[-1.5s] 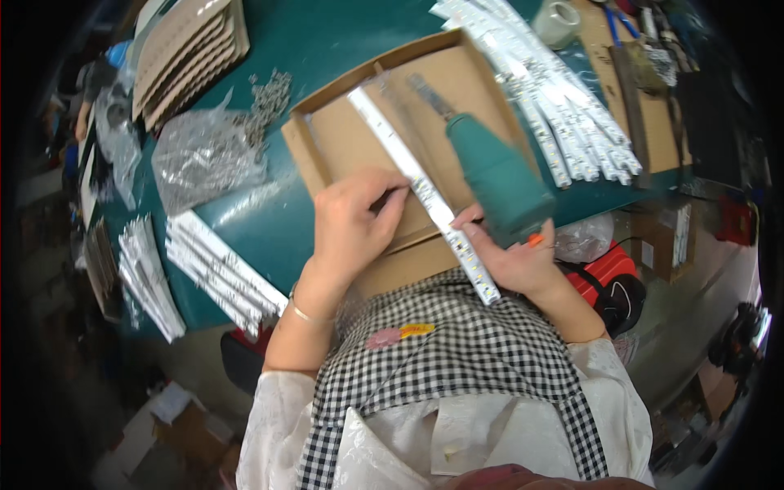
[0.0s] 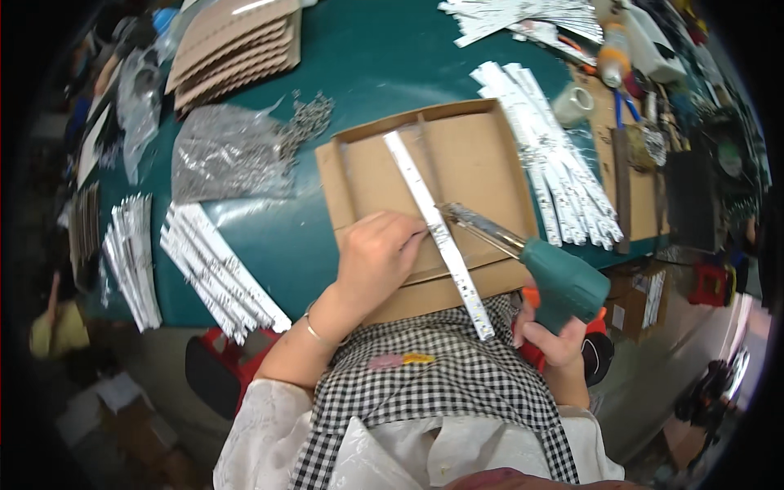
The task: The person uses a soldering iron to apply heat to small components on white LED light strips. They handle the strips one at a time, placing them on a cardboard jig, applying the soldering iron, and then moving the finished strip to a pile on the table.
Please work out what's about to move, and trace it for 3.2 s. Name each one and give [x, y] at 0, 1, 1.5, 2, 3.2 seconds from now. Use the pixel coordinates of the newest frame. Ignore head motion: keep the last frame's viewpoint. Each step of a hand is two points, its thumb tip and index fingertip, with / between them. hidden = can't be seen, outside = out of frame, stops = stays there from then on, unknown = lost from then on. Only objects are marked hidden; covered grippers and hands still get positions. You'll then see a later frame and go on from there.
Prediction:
green soldering gun: [551, 269] [551, 274] [554, 272] [582, 265] [574, 186]
white LED strip: [439, 230] [439, 230] [439, 230] [439, 230] [417, 224]
small electronic component: [428, 229] [431, 228] [432, 228] [433, 228] [402, 219]
left hand: [422, 230]/[422, 226] [422, 232]/[423, 229] [422, 233]/[423, 229] [424, 233]/[423, 229] [438, 332]/[459, 307]
right hand: [522, 328]/[534, 277] [527, 330]/[535, 290] [530, 331]/[536, 289] [549, 329]/[562, 270] [562, 222]/[587, 191]

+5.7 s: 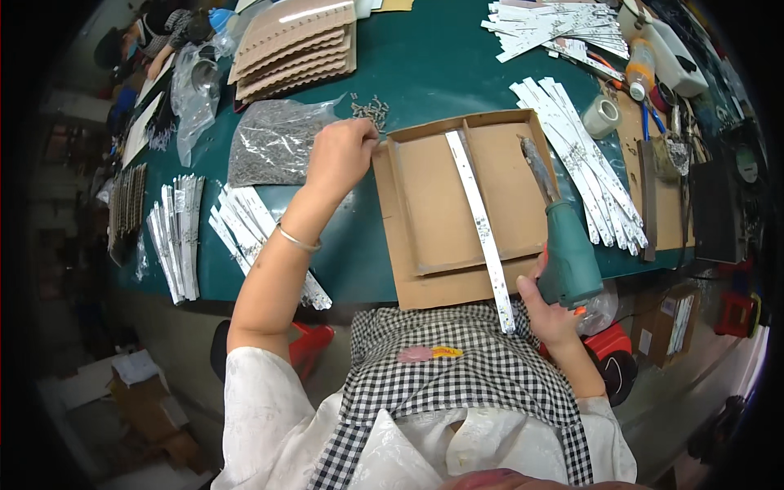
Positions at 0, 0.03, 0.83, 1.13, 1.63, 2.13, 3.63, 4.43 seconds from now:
green soldering gun: [567, 239] [568, 238] [552, 241] [538, 232] [539, 224] [528, 223] [539, 250] [537, 242]
small electronic component: hidden hidden hidden hidden [494, 267] [486, 258] [475, 224] [471, 225]
left hand: [373, 140]/[371, 133] [371, 141]/[370, 134] [375, 132]/[373, 131] [365, 122]/[364, 120] [489, 264]/[482, 248] [475, 261]/[473, 253] [461, 226]/[470, 219] [461, 227]/[466, 221]
right hand: [521, 286]/[540, 250] [521, 287]/[539, 250] [519, 278]/[542, 258] [516, 275]/[552, 230] [498, 274]/[523, 234] [488, 265]/[525, 219] [497, 286]/[498, 267] [501, 288]/[521, 248]

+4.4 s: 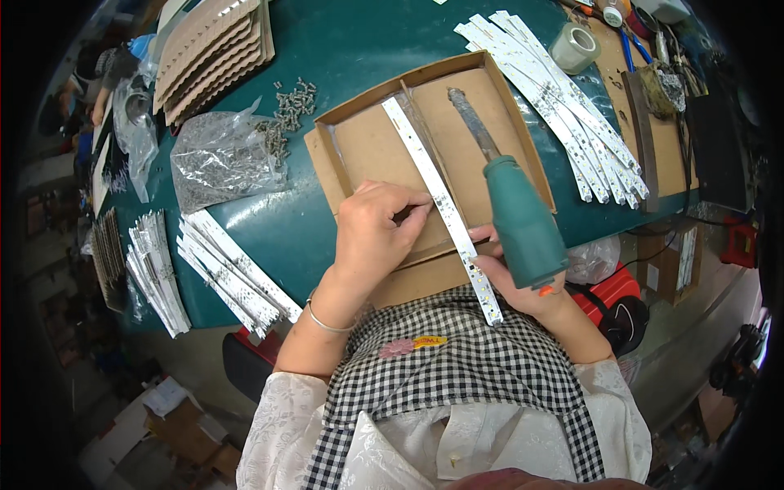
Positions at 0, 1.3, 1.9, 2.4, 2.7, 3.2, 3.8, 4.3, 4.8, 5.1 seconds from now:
green soldering gun: [516, 206] [573, 231] [601, 219] [631, 166] [643, 130] [628, 114] [721, 191] [692, 208] [623, 188] [603, 210]
white LED strip: [446, 208] [445, 212] [445, 212] [445, 212] [445, 212] [445, 212] [439, 197] [356, 189] [205, 273] [219, 269]
white LED strip: hidden hidden hidden hidden hidden hidden [598, 124] [518, 155] [463, 185] [457, 200]
small electronic component: [432, 200] [434, 201] [434, 203] hidden hidden hidden hidden [343, 201] hidden hidden
left hand: [421, 205]/[424, 197] [424, 206]/[426, 201] [422, 206]/[428, 198] [402, 199]/[402, 192] [402, 193]/[399, 186] [404, 211]/[408, 201] [471, 299]/[487, 280] [413, 311]/[428, 287] [263, 308]/[271, 297] [259, 297]/[266, 286]
right hand: [482, 264]/[497, 216] [555, 301]/[558, 257] [585, 294]/[589, 226] [603, 217]/[642, 183] [622, 173]/[665, 154] [616, 155]/[647, 132] [658, 207]/[690, 178] [626, 256]/[657, 201] [564, 260]/[593, 197] [544, 280]/[573, 215]

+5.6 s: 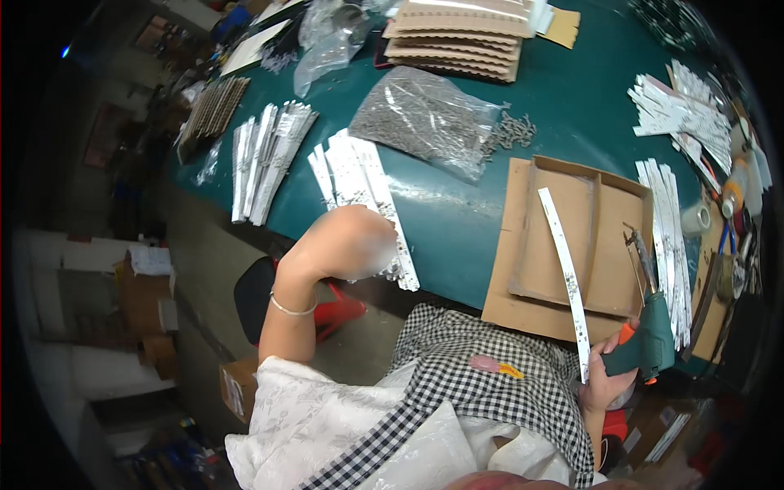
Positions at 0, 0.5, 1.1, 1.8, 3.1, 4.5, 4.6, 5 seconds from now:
green soldering gun: [654, 321] [627, 326] [624, 302] [657, 319] [643, 261] [634, 247] [631, 251] [635, 289]
white LED strip: [571, 281] [558, 263] [546, 254] [564, 259] [571, 270] stops
left hand: [377, 251]/[392, 236] [514, 140]/[517, 131] [493, 128]/[495, 121] [502, 82]/[515, 78] [579, 250]/[589, 231] [571, 268]/[569, 259] [570, 270]/[567, 262] [544, 260]/[545, 253]
right hand: [591, 352]/[631, 321] [567, 343]/[605, 319] [591, 325]/[622, 308] [618, 339]/[643, 330] [605, 300]/[657, 268] [599, 286]/[641, 255] [598, 290]/[638, 260] [592, 319]/[625, 293]

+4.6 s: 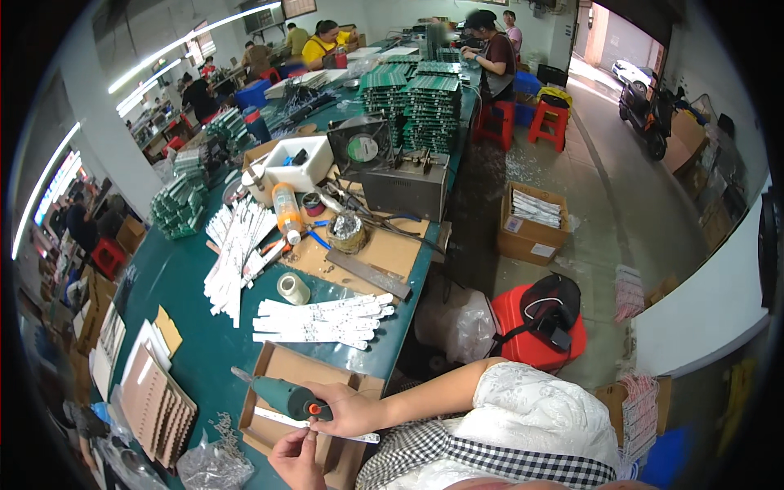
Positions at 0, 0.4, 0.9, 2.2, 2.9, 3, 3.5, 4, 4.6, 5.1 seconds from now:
green soldering gun: [284, 396] [324, 381] [330, 380] [314, 379] [340, 388] [339, 389] [337, 390] [341, 371] [369, 370] [366, 375]
small electronic component: hidden hidden [302, 432] [322, 430] [309, 428] stops
left hand: [309, 432]/[303, 432] [303, 447]/[300, 444] [303, 440]/[299, 437] [322, 439]/[315, 435] [308, 434]/[303, 429] stops
right hand: [313, 423]/[291, 390] [343, 421]/[326, 391] [356, 422]/[334, 399] [331, 423]/[316, 414] [364, 426]/[345, 406] [363, 425]/[345, 408] [358, 421]/[346, 414] [364, 413]/[344, 395] [398, 405]/[373, 382] [393, 406]/[374, 386]

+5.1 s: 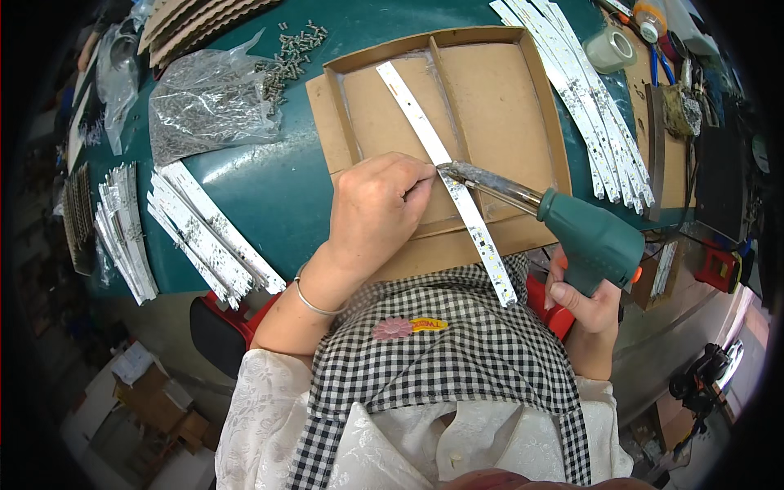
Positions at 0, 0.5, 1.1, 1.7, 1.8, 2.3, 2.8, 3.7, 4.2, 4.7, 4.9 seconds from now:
green soldering gun: [576, 224] [609, 218] [694, 224] [650, 188] [645, 176] [647, 176] [668, 209] [603, 210] [618, 215] [594, 214] [580, 217]
white LED strip: [451, 179] [451, 179] [451, 179] [456, 181] [458, 186] [475, 193] [447, 144] [204, 238] [204, 236] hidden hidden
white LED strip: hidden hidden hidden hidden hidden hidden [564, 127] [441, 171] [469, 168] [449, 163] [438, 171]
left hand: [425, 174]/[428, 169] [426, 173]/[430, 168] [422, 173]/[423, 165] [468, 268]/[488, 250] [472, 264]/[492, 250] [473, 268]/[493, 263] [462, 229]/[487, 208] [255, 291]/[263, 269] [236, 276]/[244, 257] [235, 273]/[250, 249] [275, 265]/[290, 240]
right hand: [551, 287]/[561, 240] [578, 288]/[588, 220] [620, 240]/[665, 209] [614, 204]/[653, 197] [614, 199]/[650, 189] [602, 198]/[632, 190] [597, 223]/[642, 202] [532, 272]/[580, 212] [537, 273]/[590, 220] [520, 273]/[565, 219] [503, 282]/[542, 223]

